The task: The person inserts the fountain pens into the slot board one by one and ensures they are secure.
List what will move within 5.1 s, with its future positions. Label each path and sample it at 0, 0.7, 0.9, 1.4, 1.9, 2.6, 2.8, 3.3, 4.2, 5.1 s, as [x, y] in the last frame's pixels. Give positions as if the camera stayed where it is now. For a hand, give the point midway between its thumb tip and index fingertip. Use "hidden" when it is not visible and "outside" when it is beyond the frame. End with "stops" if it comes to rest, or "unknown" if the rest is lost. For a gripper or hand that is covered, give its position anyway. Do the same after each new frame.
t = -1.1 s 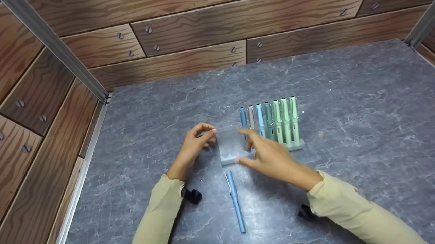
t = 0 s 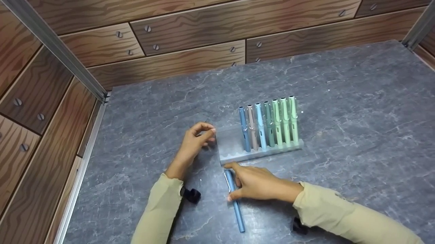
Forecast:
blue fountain pen: [235, 201] [235, 201] [236, 201] [241, 197] [242, 187] [244, 162] [242, 151] [241, 136] [238, 135] [237, 134]
right hand: [231, 183] [231, 184] [232, 183] [235, 181] [237, 172] [243, 146] [245, 136] [244, 124] [242, 126] [239, 124]

